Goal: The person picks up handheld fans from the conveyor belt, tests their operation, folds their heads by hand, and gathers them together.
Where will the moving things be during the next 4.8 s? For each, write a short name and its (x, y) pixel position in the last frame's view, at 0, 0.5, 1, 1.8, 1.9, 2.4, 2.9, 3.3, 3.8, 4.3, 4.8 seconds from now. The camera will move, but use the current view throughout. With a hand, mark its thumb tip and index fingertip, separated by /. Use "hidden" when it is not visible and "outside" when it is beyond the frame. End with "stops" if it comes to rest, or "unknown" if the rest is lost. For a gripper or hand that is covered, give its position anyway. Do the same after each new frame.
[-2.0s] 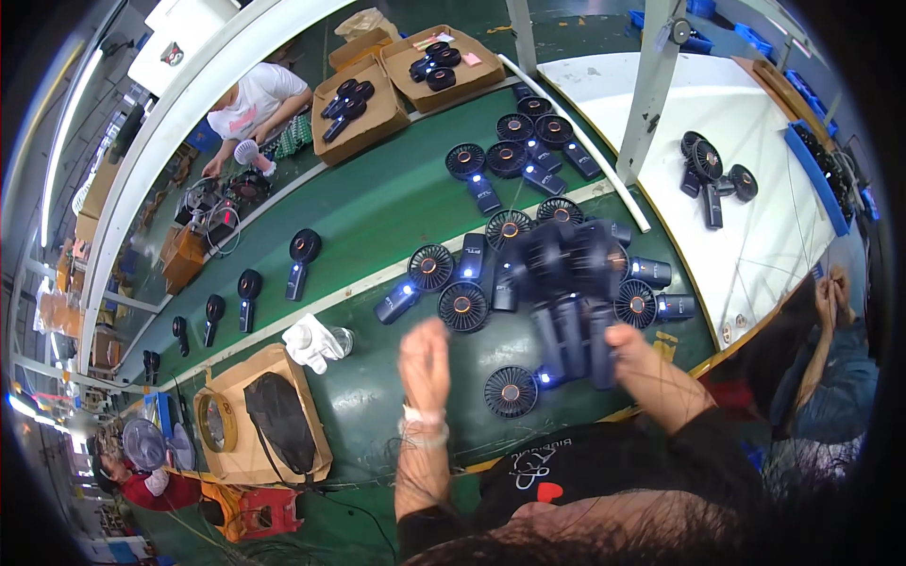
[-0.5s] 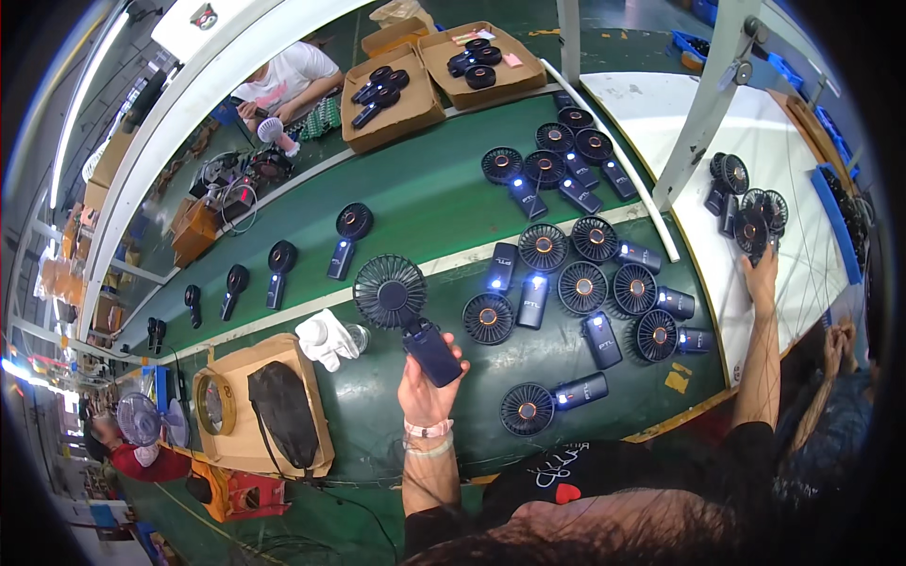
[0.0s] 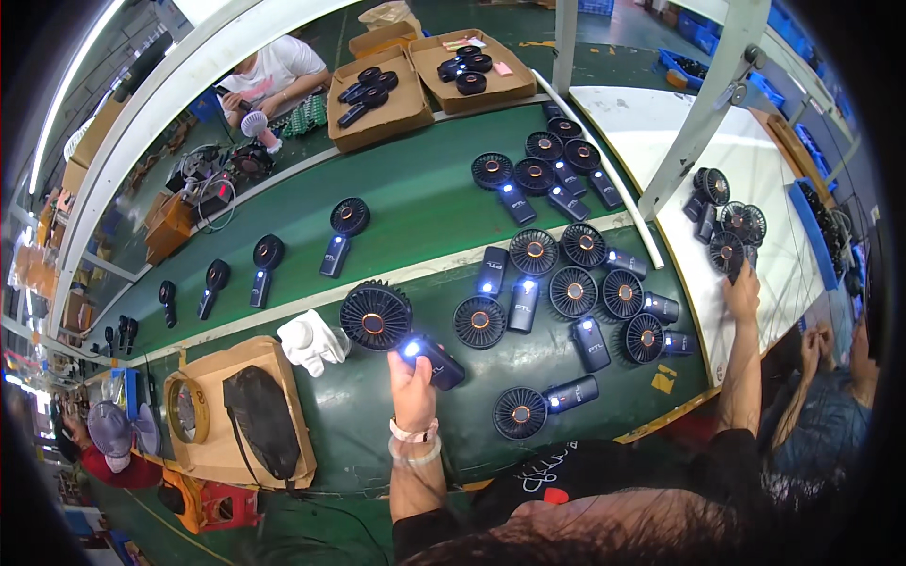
navy handheld fan: (399, 334) (403, 281) (402, 284) (398, 287) (401, 286) (402, 286) (395, 285) (392, 287) (402, 286) (378, 296) (382, 298)
navy handheld fan: (503, 185) (503, 185) (503, 185) (472, 197) (460, 215) (438, 240) (447, 241) (451, 245) (442, 251) (401, 273) (407, 272)
navy handheld fan: (343, 233) (343, 233) (343, 233) (343, 233) (343, 233) (343, 233) (343, 233) (343, 233) (343, 233) (406, 185) (346, 201)
navy handheld fan: (484, 303) (484, 303) (478, 338) (469, 381) stops
left hand: (427, 354)/(412, 332) (426, 299)/(412, 281) (425, 303)/(413, 285) (423, 304)/(409, 285) (427, 303)/(412, 283) (427, 302)/(412, 284) (445, 310)/(423, 297) (443, 316)/(430, 301) (439, 322)/(427, 280) (419, 331)/(403, 284) (425, 331)/(407, 283)
right hand: (728, 280)/(745, 257) (583, 275)/(577, 239) (505, 325)/(480, 305) (488, 225)/(477, 213) (484, 265)/(464, 233) (466, 265)/(441, 261) (460, 260)/(446, 251) (455, 273)/(452, 258) (451, 281)/(445, 262) (451, 241)/(454, 222) (458, 258)/(449, 236)

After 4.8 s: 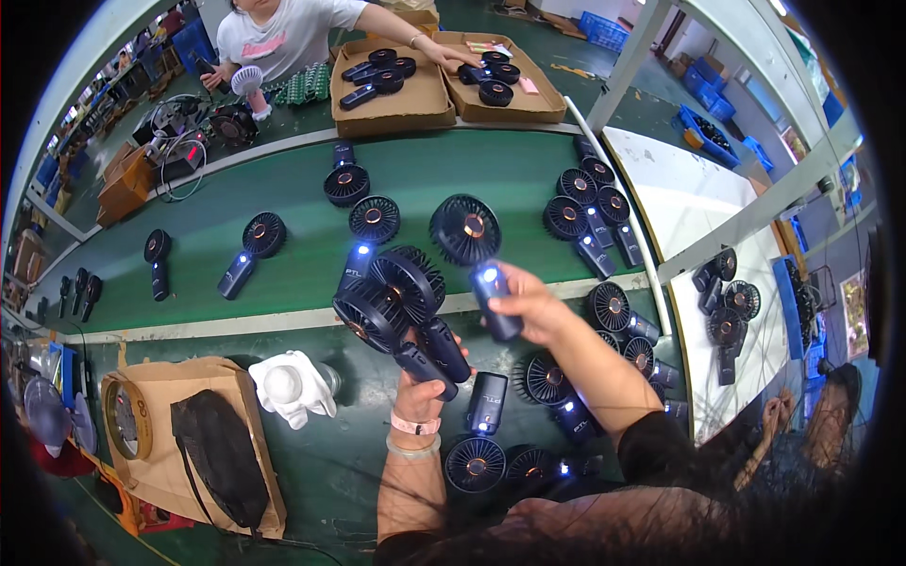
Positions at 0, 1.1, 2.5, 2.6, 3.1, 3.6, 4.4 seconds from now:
navy handheld fan: (391, 338) (393, 334) (380, 343) (380, 345) (449, 336) (604, 315) (685, 323)
navy handheld fan: (423, 308) (425, 308) (413, 316) (412, 317) (447, 288) (646, 326) (712, 335)
navy handheld fan: (477, 259) (486, 266) (482, 275) (481, 276) (476, 259) (794, 387) (810, 372)
left hand: (441, 384)/(417, 318) (446, 380)/(428, 325) (427, 393)/(428, 328) (429, 392)/(429, 329) (485, 385)/(468, 335) (488, 396)/(499, 355) (463, 332)/(462, 306)
right hand: (490, 304)/(475, 271) (478, 310)/(472, 287) (471, 331)/(453, 300) (469, 331)/(453, 299) (457, 372)/(458, 291) (676, 357)/(604, 326) (716, 378)/(677, 339)

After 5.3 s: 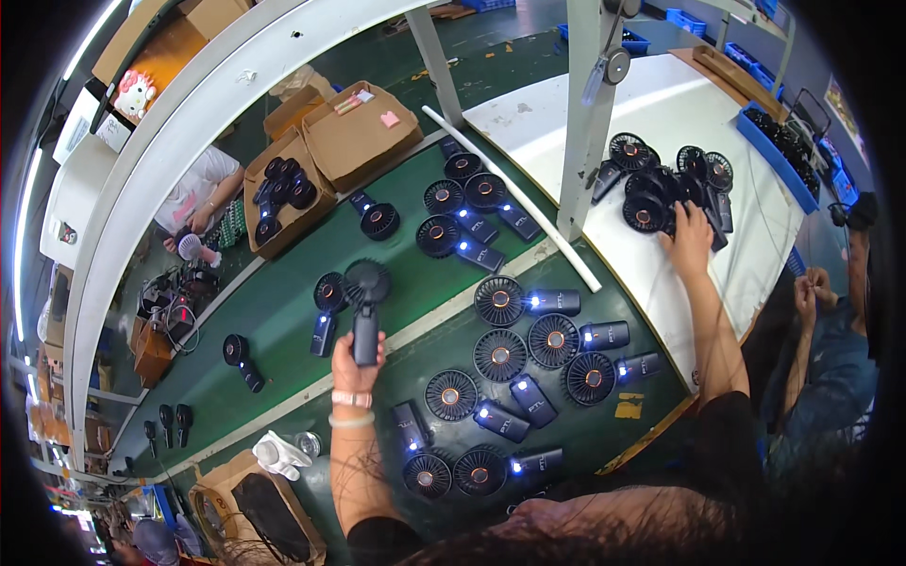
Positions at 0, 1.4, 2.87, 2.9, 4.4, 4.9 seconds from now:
navy handheld fan: (367, 307) (370, 365) (375, 376) (374, 376) (359, 376) (364, 375)
navy handheld fan: (327, 308) (327, 308) (426, 296) (425, 297) (418, 316) (422, 313)
left hand: (348, 331)/(368, 322) (362, 388)/(346, 371) (364, 392)/(344, 376) (364, 393)/(343, 376) (370, 404)/(365, 387) (377, 409)/(363, 380)
right hand: (662, 240)/(677, 204) (430, 350)/(415, 335) (397, 352)/(381, 327) (397, 354)/(381, 329) (379, 361)/(373, 346) (387, 357)/(379, 342)

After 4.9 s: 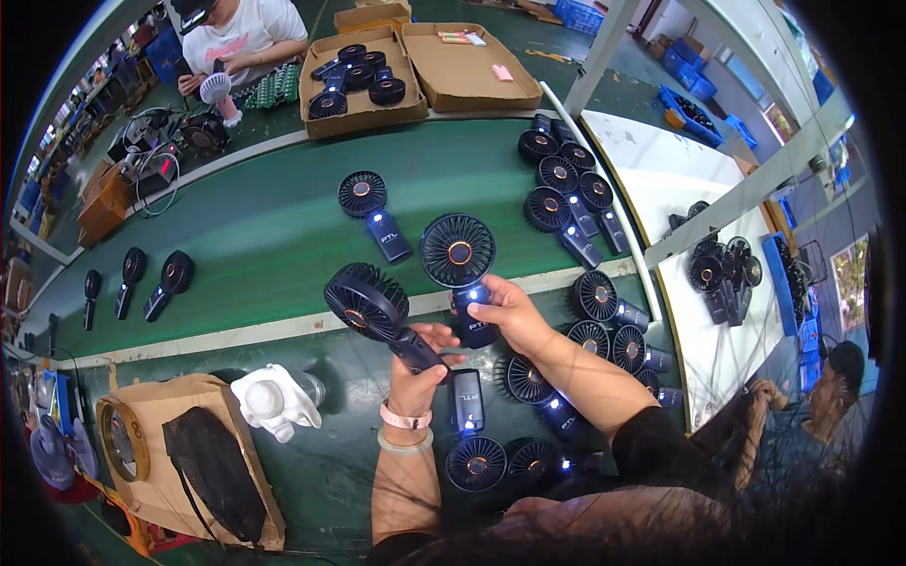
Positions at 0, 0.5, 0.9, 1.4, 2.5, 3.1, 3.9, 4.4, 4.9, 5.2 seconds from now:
navy handheld fan: (384, 318) (391, 312) (358, 329) (364, 335) (382, 321) (381, 327) (361, 333) stops
navy handheld fan: (463, 275) (441, 280) (386, 304) (393, 308) (410, 301) (414, 305) (391, 306) stops
navy handheld fan: (372, 212) (372, 212) (372, 212) (413, 204) (465, 273) (439, 283) (428, 283) stops
left hand: (447, 369)/(431, 327) (436, 366)/(418, 306) (418, 366)/(396, 309) (428, 383)/(408, 321) (445, 375)/(423, 313) (445, 374)/(436, 314) (420, 377)/(413, 305) (418, 380)/(409, 310) stops
right hand: (469, 309)/(459, 287) (449, 315)/(445, 291) (422, 314)/(412, 290) (446, 244)/(445, 210) (468, 301)/(463, 281) (454, 324)/(448, 271) (447, 342)/(435, 286) stops

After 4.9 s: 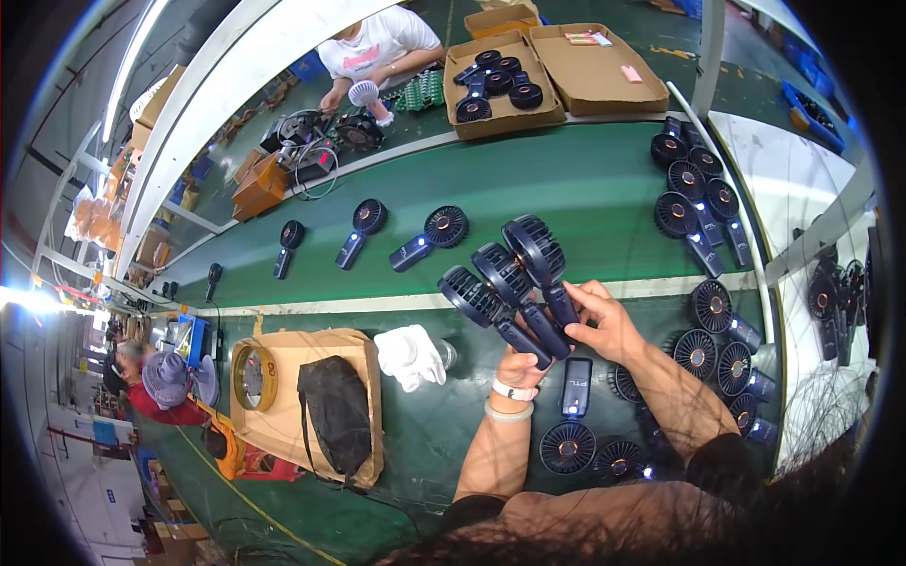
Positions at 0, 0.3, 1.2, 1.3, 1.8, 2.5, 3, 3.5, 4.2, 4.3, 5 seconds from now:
navy handheld fan: (491, 313) (491, 313) (492, 314) (491, 313) (490, 315) (490, 324) (484, 319) (486, 318) (554, 257) (601, 282) (810, 353)
navy handheld fan: (521, 294) (519, 295) (520, 296) (520, 296) (518, 296) (517, 302) (513, 298) (514, 298) (576, 267) (635, 286) (817, 364)
navy handheld fan: (544, 270) (543, 271) (545, 271) (544, 271) (542, 271) (544, 276) (539, 274) (538, 273) (610, 291) (672, 294) (828, 382)
left hand: (533, 359)/(535, 293) (535, 359)/(535, 293) (535, 358)/(533, 293) (535, 358)/(534, 292) (534, 360)/(533, 294) (538, 362)/(539, 299) (534, 362)/(536, 295) (536, 363)/(535, 296) (573, 365)/(556, 290) (575, 372)/(575, 306) (541, 374)/(566, 370)
right hand: (568, 332)/(563, 284) (568, 332)/(561, 284) (569, 331)/(562, 283) (568, 331)/(562, 283) (567, 332)/(560, 285) (568, 333)/(560, 288) (562, 334)/(557, 287) (564, 333)/(558, 286) (610, 339)/(583, 299) (673, 331)/(611, 312) (802, 405)/(799, 368)

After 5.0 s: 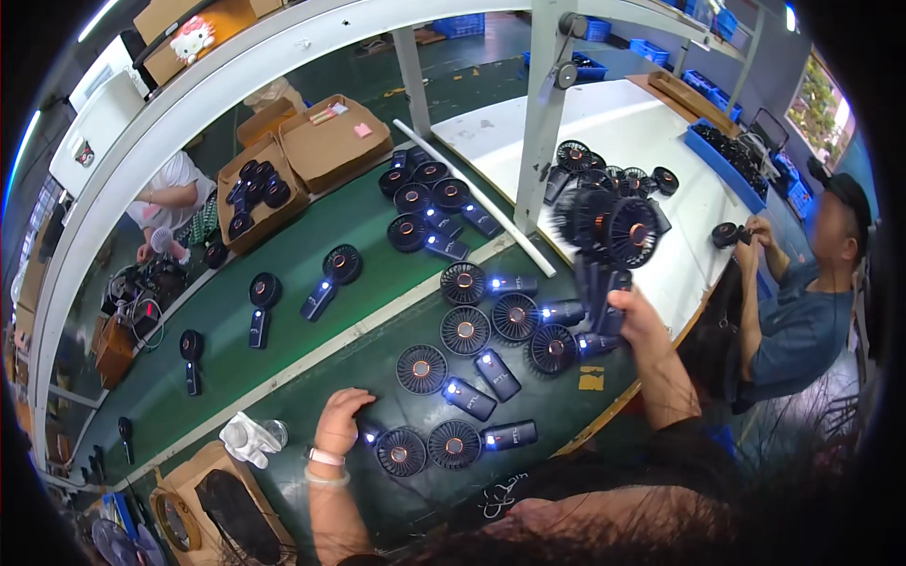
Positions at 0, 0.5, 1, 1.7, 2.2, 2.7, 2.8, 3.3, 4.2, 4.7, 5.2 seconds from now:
navy handheld fan: (389, 444) (368, 443) (327, 325) (336, 315) (354, 326) (340, 326) (338, 328) (336, 329) (335, 333) (334, 335) (319, 336)
navy handheld fan: (579, 255) (596, 248) (588, 215) stops
navy handheld fan: (597, 258) (604, 231) (591, 197) hidden hidden hidden hidden hidden hidden hidden hidden
navy handheld fan: (623, 262) (614, 212) (594, 181) hidden hidden hidden hidden hidden hidden hidden hidden
navy handheld fan: (333, 279) (333, 279) (333, 279) (333, 279) (399, 252) (383, 239) (385, 244) (409, 263) (405, 281) stops
left hand: (357, 410)/(374, 398) (343, 459)/(344, 432) (318, 357)/(344, 337) (341, 348)/(361, 325) (379, 339)/(367, 323) (369, 338)/(359, 322) (367, 338)/(356, 323) (366, 338)/(351, 323) (366, 342)/(349, 327) (366, 342)/(347, 327) (374, 341)/(351, 333)
right hand: (609, 297)/(590, 273) (618, 275)/(623, 236) (590, 248)/(597, 220) (474, 292)/(466, 285) (361, 286)/(354, 270) (368, 271)/(372, 254) (363, 262)/(362, 258) (388, 276)/(359, 276) (389, 265)/(361, 291) (384, 269)/(364, 288) (375, 305)/(367, 286)

